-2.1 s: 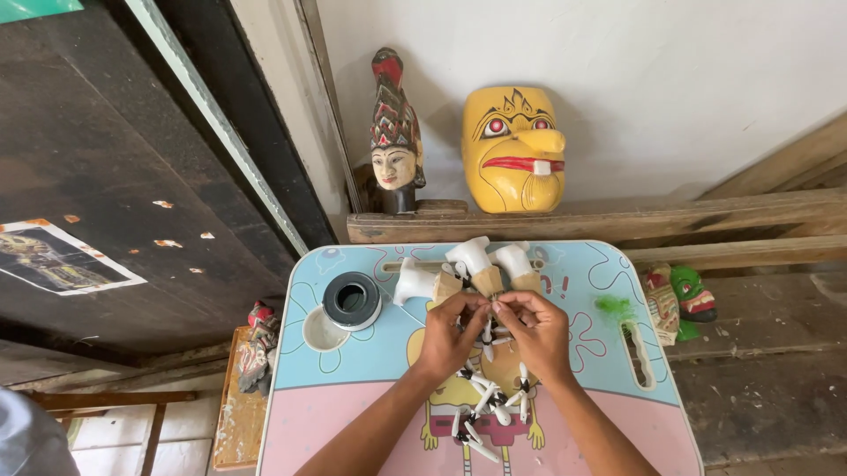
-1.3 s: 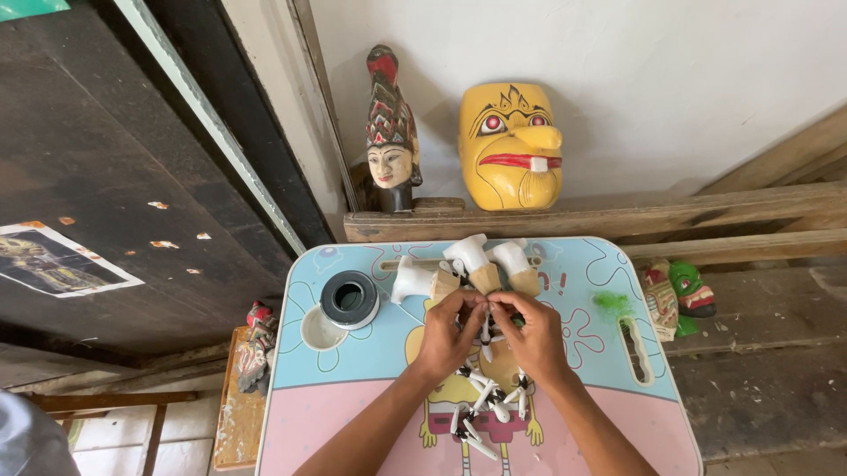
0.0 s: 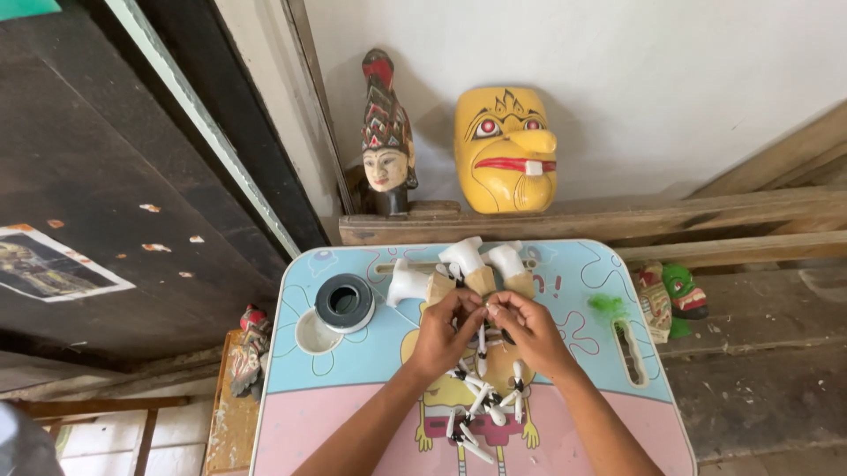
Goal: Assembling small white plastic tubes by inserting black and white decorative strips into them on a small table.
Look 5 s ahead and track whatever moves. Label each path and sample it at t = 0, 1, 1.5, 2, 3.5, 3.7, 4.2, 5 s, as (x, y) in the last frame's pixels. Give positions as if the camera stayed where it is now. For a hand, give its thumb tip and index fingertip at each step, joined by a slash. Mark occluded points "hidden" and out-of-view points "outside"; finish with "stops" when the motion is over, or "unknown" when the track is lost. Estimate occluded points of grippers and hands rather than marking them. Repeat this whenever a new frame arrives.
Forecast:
left hand: (489, 310)/(485, 304) (491, 314)/(493, 308) (488, 310)/(487, 303) (490, 312)/(491, 306) (492, 312)/(487, 305) (494, 313)/(490, 305) (484, 310)/(486, 309) (461, 301)/(467, 305)

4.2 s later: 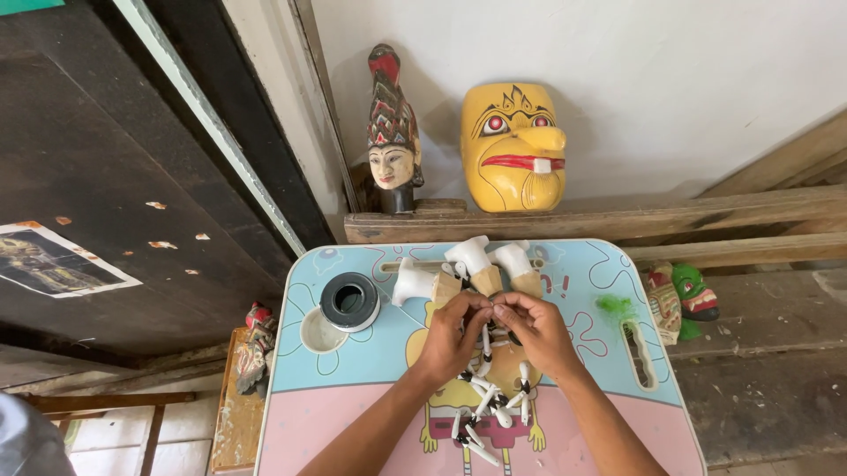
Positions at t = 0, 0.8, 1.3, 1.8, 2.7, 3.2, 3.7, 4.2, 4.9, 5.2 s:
white and black jointed puppet arm: (486, 345) (483, 345) (492, 344) (502, 338) (487, 330) (484, 325) (484, 321) (484, 316) (487, 326) (489, 324)
left hand: (490, 308)/(492, 307) (467, 299)/(473, 303) (484, 331)/(479, 310) (492, 313)/(489, 309) (478, 305)/(486, 299) (466, 300)/(475, 305) (471, 302)/(481, 303) (458, 294)/(464, 296) (487, 309)/(488, 310) (486, 306)/(486, 308)
right hand: (498, 307)/(488, 307) (488, 315)/(480, 311) (504, 302)/(491, 299) (499, 321)/(494, 281) (517, 297)/(527, 266) (528, 289)/(537, 267) (513, 308)/(502, 310) (507, 301)/(503, 308) (492, 315)/(484, 308) (499, 309)/(492, 304)

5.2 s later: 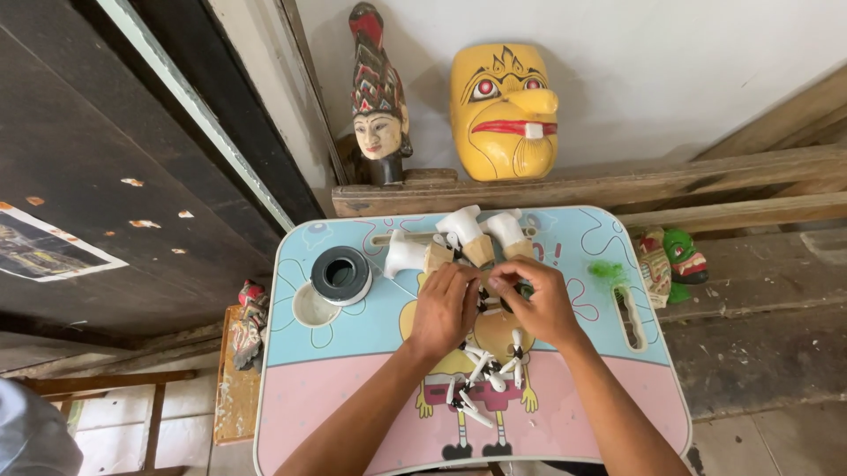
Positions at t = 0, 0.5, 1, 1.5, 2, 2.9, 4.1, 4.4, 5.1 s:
white and black jointed puppet arm: (517, 354) (517, 354) (525, 344) (450, 265) (450, 267) (459, 277) (481, 276) stops
left hand: (479, 278)/(480, 280) (514, 345)/(533, 347) (516, 337)/(526, 332) (447, 273)/(463, 260) (467, 279)/(468, 266) (481, 280)/(484, 278) (478, 280)/(491, 286) (480, 282)/(492, 286) (484, 286)/(493, 285)
right hand: (492, 281)/(486, 277) (507, 261)/(502, 264) (513, 258)/(508, 260) (496, 274)/(491, 275) (492, 279)/(489, 276) (490, 284)/(485, 276) (496, 281)/(494, 274) stops

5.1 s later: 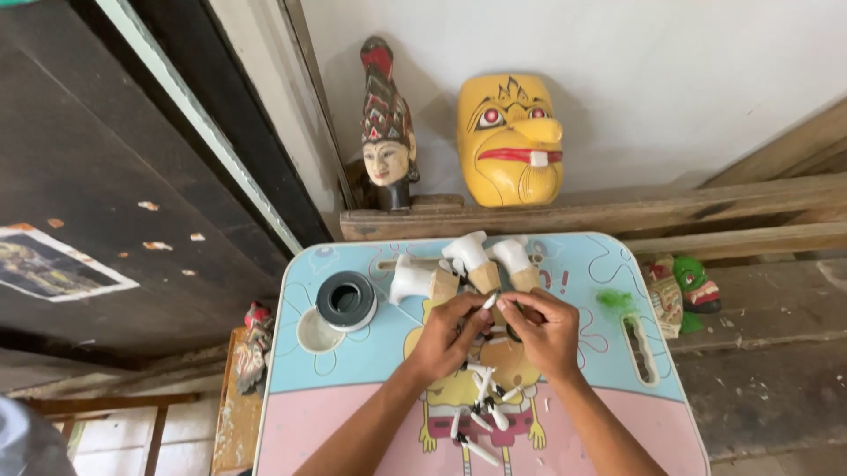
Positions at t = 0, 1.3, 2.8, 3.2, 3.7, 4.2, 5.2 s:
white and black jointed puppet arm: (487, 304) (490, 304) (468, 341) (480, 340) (492, 321) (502, 317) (492, 332)
left hand: (488, 311)/(497, 310) (490, 312)/(500, 304) (456, 304)/(462, 305) (468, 310)/(475, 310) (506, 326)/(485, 295) (498, 318)/(500, 310) (510, 333)/(509, 322)
right hand: (500, 305)/(499, 299) (497, 302)/(496, 291) (501, 292)/(497, 289) (493, 311)/(479, 290) (496, 300)/(493, 299) (514, 293)/(506, 293) (510, 296)/(502, 297)

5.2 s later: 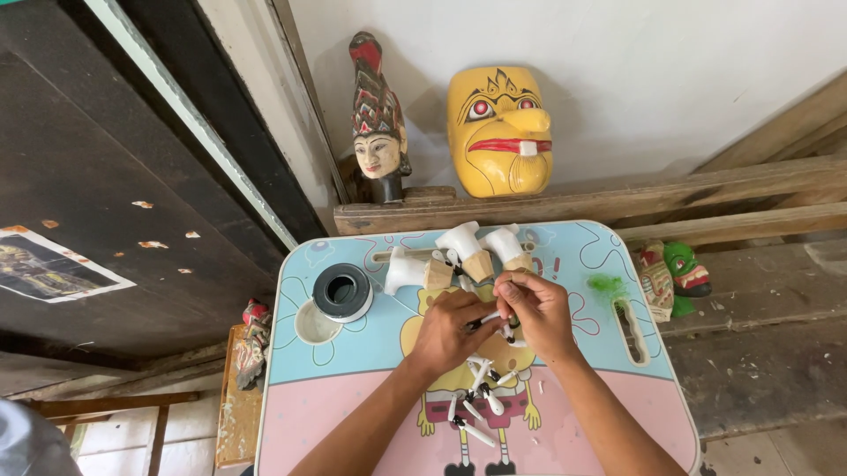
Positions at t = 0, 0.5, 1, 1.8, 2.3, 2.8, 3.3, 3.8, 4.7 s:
white and black jointed puppet arm: (484, 320) (482, 323) (490, 311) (484, 304) (494, 307) (485, 309) (490, 307) (481, 318) (467, 336)
left hand: (502, 321)/(501, 310) (504, 321)/(493, 321) (494, 316)/(492, 300) (485, 310)/(475, 312) (492, 311)/(487, 306) (489, 313)/(482, 308) (495, 313)/(490, 306) (496, 310)/(494, 300) (474, 296)/(483, 322)
right hand: (501, 284)/(493, 286) (504, 288)/(495, 287) (506, 291)/(496, 290) (501, 291)/(491, 293) (508, 282)/(499, 289) (496, 293)/(488, 300) (502, 283)/(494, 292) (518, 281)/(512, 285) (494, 289)/(489, 288)

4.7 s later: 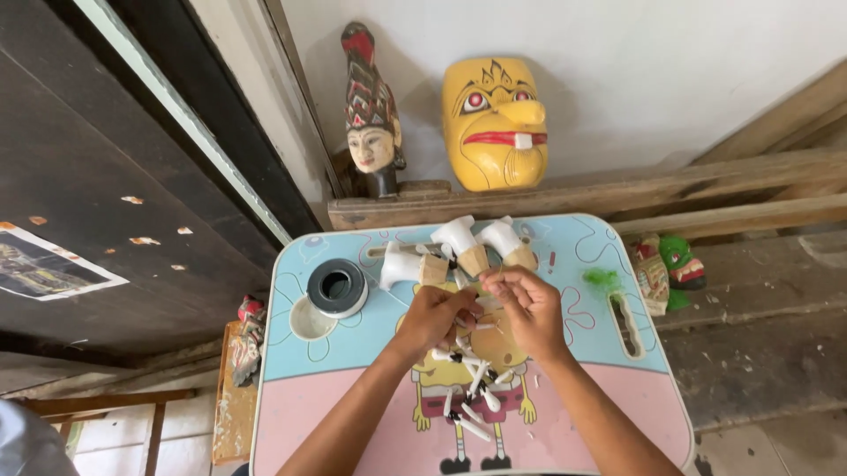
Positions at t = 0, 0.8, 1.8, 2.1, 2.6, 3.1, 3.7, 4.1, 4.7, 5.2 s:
white and black jointed puppet arm: (463, 331) (459, 331) (490, 315) (485, 323) (474, 330) (479, 318) (479, 300) (479, 302) (495, 321) (499, 317)
left hand: (471, 290)/(479, 316) (492, 318)/(486, 325) (483, 289)/(491, 289) (477, 290)/(484, 291) (478, 288)/(474, 288) (479, 291)/(478, 291) (480, 295)/(480, 293) (455, 274)/(460, 281) (451, 279)/(461, 284) (453, 282)/(460, 286)
right hand: (491, 283)/(485, 282) (479, 294)/(474, 296) (498, 284)/(488, 280) (494, 289)/(486, 286) (492, 289)/(489, 285) (493, 282)/(487, 284) (491, 285)/(486, 286) (488, 287)/(486, 286) (495, 286)/(493, 283) (502, 282)/(501, 280)

